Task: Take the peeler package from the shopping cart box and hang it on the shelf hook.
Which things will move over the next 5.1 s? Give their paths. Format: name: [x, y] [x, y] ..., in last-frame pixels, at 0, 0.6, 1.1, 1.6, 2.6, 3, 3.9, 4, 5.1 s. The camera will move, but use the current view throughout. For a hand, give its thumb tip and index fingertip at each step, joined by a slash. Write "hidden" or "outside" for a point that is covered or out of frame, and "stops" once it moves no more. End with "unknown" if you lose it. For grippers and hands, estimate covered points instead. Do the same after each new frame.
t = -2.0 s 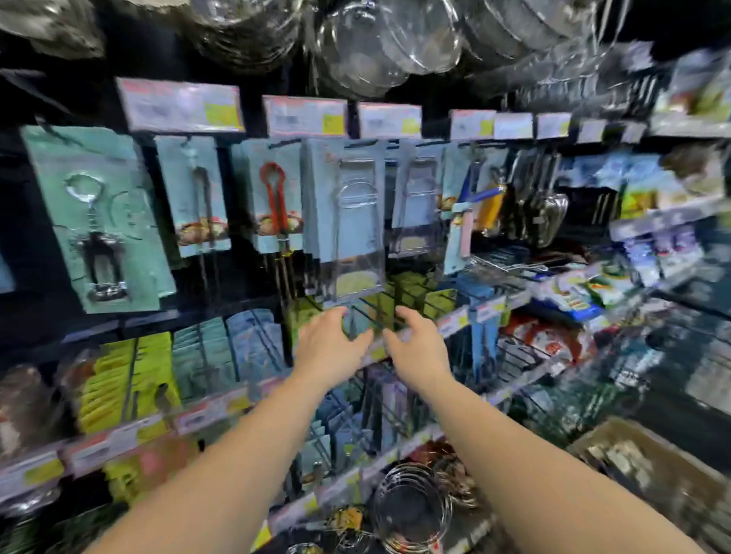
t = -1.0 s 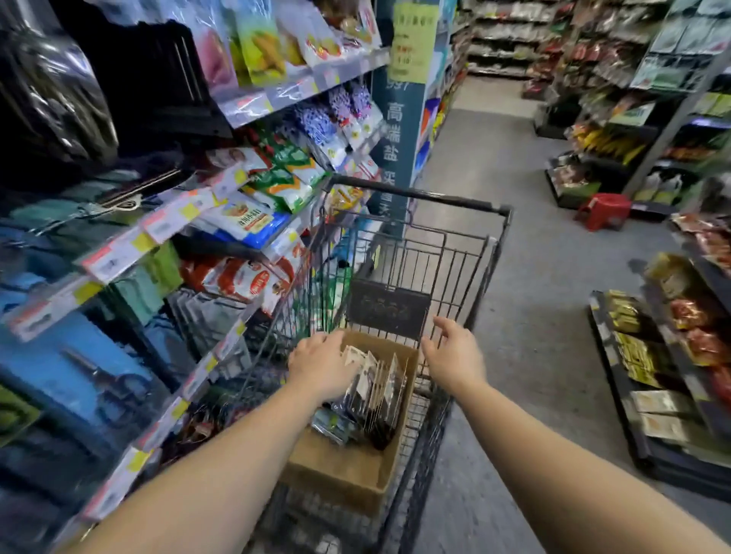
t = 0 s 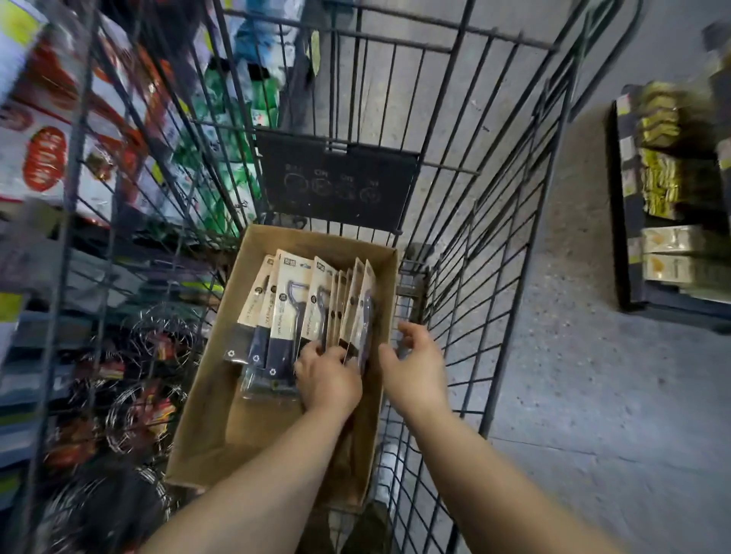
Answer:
gray peeler in beige package: [360, 314] [406, 315] [384, 332] outside hidden hidden hidden hidden hidden
gray peeler in beige package: hidden [355, 314] [289, 340] hidden hidden hidden hidden hidden hidden
left hand: [352, 354]/[345, 352] [363, 354]/[350, 345] [275, 370]/[276, 375] outside unknown
right hand: [384, 339]/[398, 318] [390, 329]/[437, 316] [375, 342]/[417, 324] outside/[229, 421] unknown

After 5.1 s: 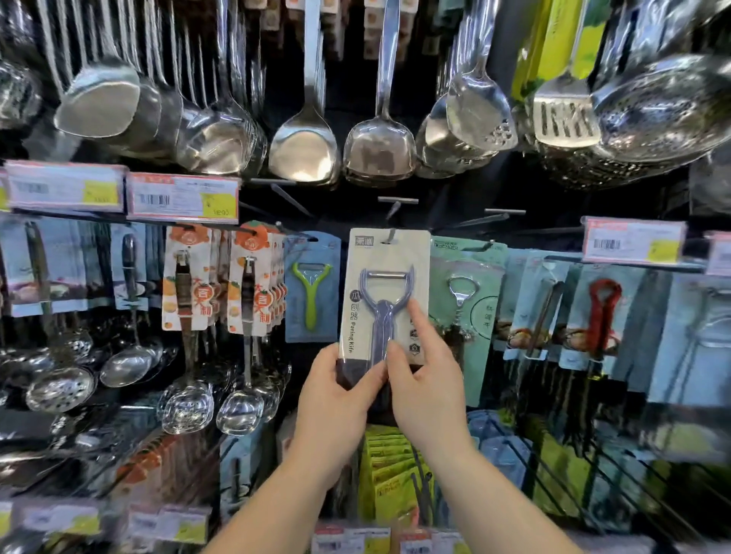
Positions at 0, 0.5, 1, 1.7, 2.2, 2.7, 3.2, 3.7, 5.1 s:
gray peeler in beige package: [385, 320] [374, 297] [401, 285] stops
left hand: [381, 364]/[371, 345] [385, 327]/[358, 321] [534, 433]/[500, 383] unknown
right hand: [394, 340]/[406, 294] [411, 383]/[425, 353] [588, 461]/[610, 430] unknown

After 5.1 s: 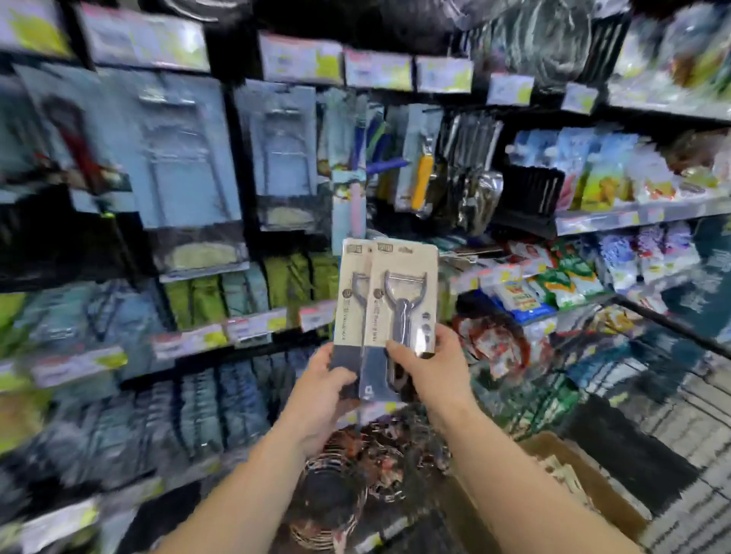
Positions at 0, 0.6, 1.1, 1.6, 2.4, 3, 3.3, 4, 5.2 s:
gray peeler in beige package: [399, 320] outside outside outside hidden hidden hidden hidden hidden
gray peeler in beige package: [352, 314] outside outside outside outside outside stops
left hand: [352, 378]/[358, 351] outside outside outside outside outside [151, 268]/[152, 240] [601, 406]/[589, 375] [565, 546]/[553, 538]
right hand: [386, 343]/[419, 326] outside outside outside outside outside [189, 277]/[224, 254] [643, 422]/[675, 410] [609, 525]/[626, 530]

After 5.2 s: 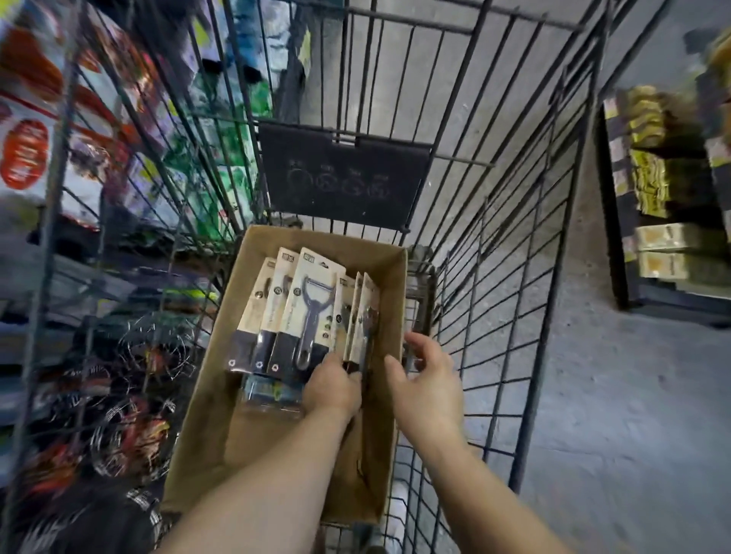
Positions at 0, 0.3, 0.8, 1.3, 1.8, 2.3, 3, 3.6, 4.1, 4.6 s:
gray peeler in beige package: [363, 324] [336, 328] [351, 324] hidden hidden hidden hidden hidden hidden hidden
gray peeler in beige package: [351, 320] [306, 313] [263, 343] hidden hidden hidden hidden hidden hidden hidden
left hand: [357, 368]/[343, 363] [324, 365]/[319, 362] [254, 360]/[263, 358] unknown
right hand: [389, 351]/[405, 326] [362, 351]/[389, 328] [348, 351]/[379, 327] unknown

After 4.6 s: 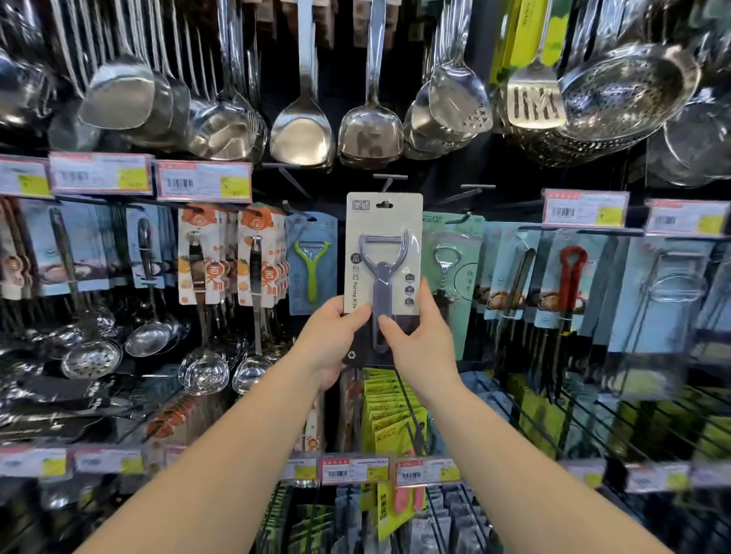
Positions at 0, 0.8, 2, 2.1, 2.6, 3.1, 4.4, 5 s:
gray peeler in beige package: [383, 280] [405, 255] stops
left hand: [368, 305]/[375, 303] [444, 346]/[414, 314] outside outside outside outside outside outside
right hand: [383, 315]/[421, 273] [496, 369]/[525, 340] outside outside outside outside outside outside

